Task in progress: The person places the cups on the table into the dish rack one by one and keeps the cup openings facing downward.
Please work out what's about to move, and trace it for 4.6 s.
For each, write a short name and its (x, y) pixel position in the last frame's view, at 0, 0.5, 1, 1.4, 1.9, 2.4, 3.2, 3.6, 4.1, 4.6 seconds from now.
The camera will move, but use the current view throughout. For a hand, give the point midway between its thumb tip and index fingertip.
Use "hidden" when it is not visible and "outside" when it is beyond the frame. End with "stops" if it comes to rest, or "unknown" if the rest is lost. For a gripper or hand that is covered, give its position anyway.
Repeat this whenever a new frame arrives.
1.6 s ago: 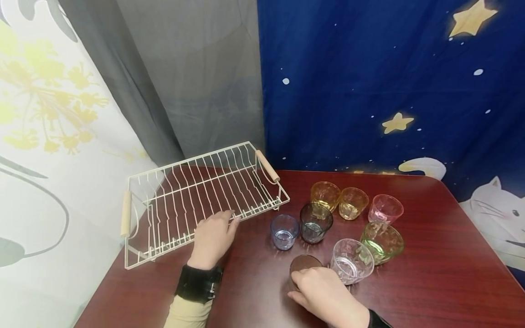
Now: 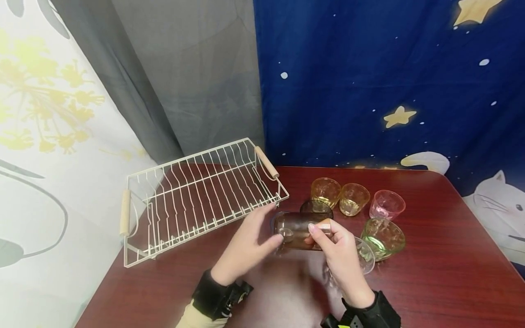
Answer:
brown glass cup: (301, 231) (300, 232) (297, 233) (295, 230) (293, 227) (277, 219) (245, 197) (231, 192) (209, 184) (192, 181)
left hand: (283, 219) (292, 226) (289, 226) (284, 224) (285, 219) (273, 211) (244, 191) (231, 186) (209, 176) (193, 172)
right hand: (313, 229) (312, 231) (308, 231) (311, 235) (312, 239) (319, 244) (336, 258) (336, 264) stops

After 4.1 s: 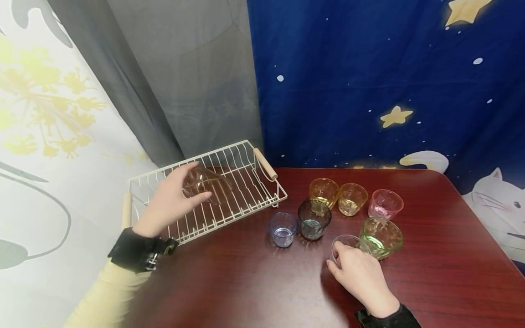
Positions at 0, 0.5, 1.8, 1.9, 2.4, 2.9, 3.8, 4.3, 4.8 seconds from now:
brown glass cup: (208, 185) (191, 182) (162, 184) (162, 183) (159, 187) (156, 187) (155, 186) stops
clear glass cup: (349, 253) (349, 253) (349, 253) (349, 253) (349, 253) (349, 253) (348, 251) (341, 249) (337, 241)
left hand: (207, 178) (192, 174) (165, 180) (164, 180) (159, 182) (155, 182) (157, 179) (159, 173) (178, 172)
right hand: (337, 262) (338, 263) (338, 263) (338, 263) (337, 262) (337, 261) (338, 263) (338, 256) (335, 248)

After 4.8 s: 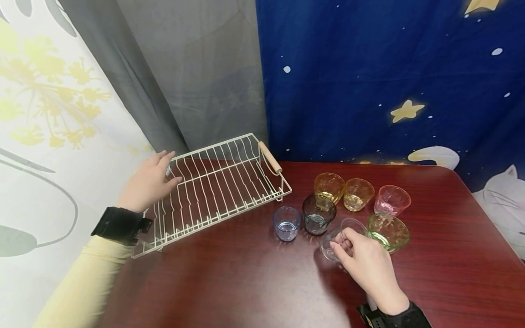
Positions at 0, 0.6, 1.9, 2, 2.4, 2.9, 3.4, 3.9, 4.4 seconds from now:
clear glass cup: (344, 241) (341, 233) (322, 228) (320, 227) (316, 228) (309, 226) (305, 225) stops
left hand: (182, 165) (207, 172) (263, 207) (266, 210) (274, 215) (290, 222) (293, 219) stops
right hand: (340, 246) (338, 238) (327, 232) (326, 230) (325, 228) (321, 230) (317, 231) stops

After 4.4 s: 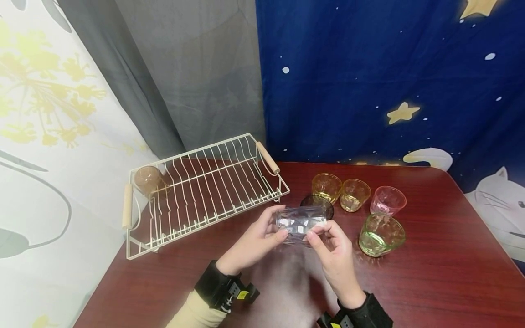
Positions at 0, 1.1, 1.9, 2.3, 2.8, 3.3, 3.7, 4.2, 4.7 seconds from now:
clear glass cup: (300, 225) (294, 221) (279, 211) (271, 204) (262, 197) (255, 193) (246, 190) (238, 187) (232, 186)
left hand: (293, 219) (286, 210) (273, 197) (266, 190) (258, 183) (250, 179) (244, 177) (237, 175) (231, 174)
right hand: (314, 234) (309, 238) (308, 236) (316, 231) (340, 222) (360, 218) (366, 220) (370, 223) (371, 227)

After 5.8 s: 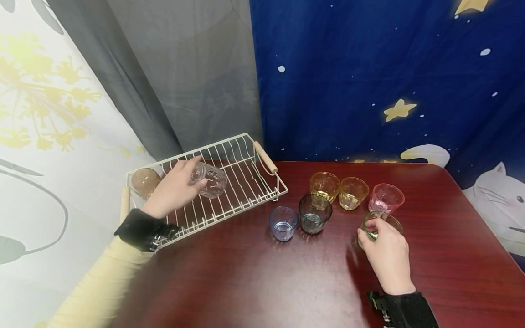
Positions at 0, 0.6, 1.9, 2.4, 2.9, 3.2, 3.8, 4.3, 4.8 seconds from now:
clear glass cup: (208, 179) (197, 178) (184, 178) (183, 177) (184, 177) (183, 177) (183, 178) (181, 178) (178, 178)
green glass cup: (380, 231) (380, 231) (380, 231) (380, 231) (380, 231) (379, 230) (377, 233) (369, 230) (358, 225)
left hand: (207, 167) (194, 164) (184, 164) (186, 164) (185, 165) (185, 166) (186, 163) (196, 163) (212, 165)

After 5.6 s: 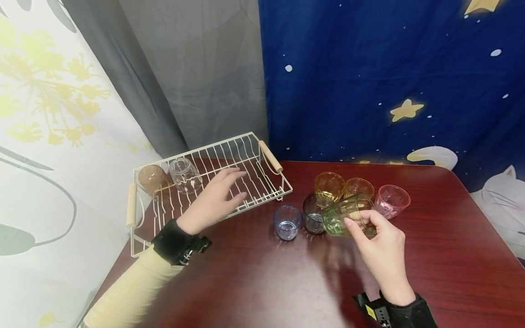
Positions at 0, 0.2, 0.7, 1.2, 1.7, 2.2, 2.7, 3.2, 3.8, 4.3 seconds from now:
green glass cup: (347, 216) (340, 213) (325, 212) (313, 213) (308, 213) (305, 214) (303, 214) (303, 211) (293, 202) (281, 196)
left hand: (249, 182) (254, 185) (273, 198) (287, 203) (292, 203) (294, 203) (291, 200) (290, 199) (285, 191) (276, 184)
right hand: (353, 219) (348, 218) (337, 218) (325, 219) (323, 219) (320, 221) (318, 222) (318, 222) (309, 221) (302, 222)

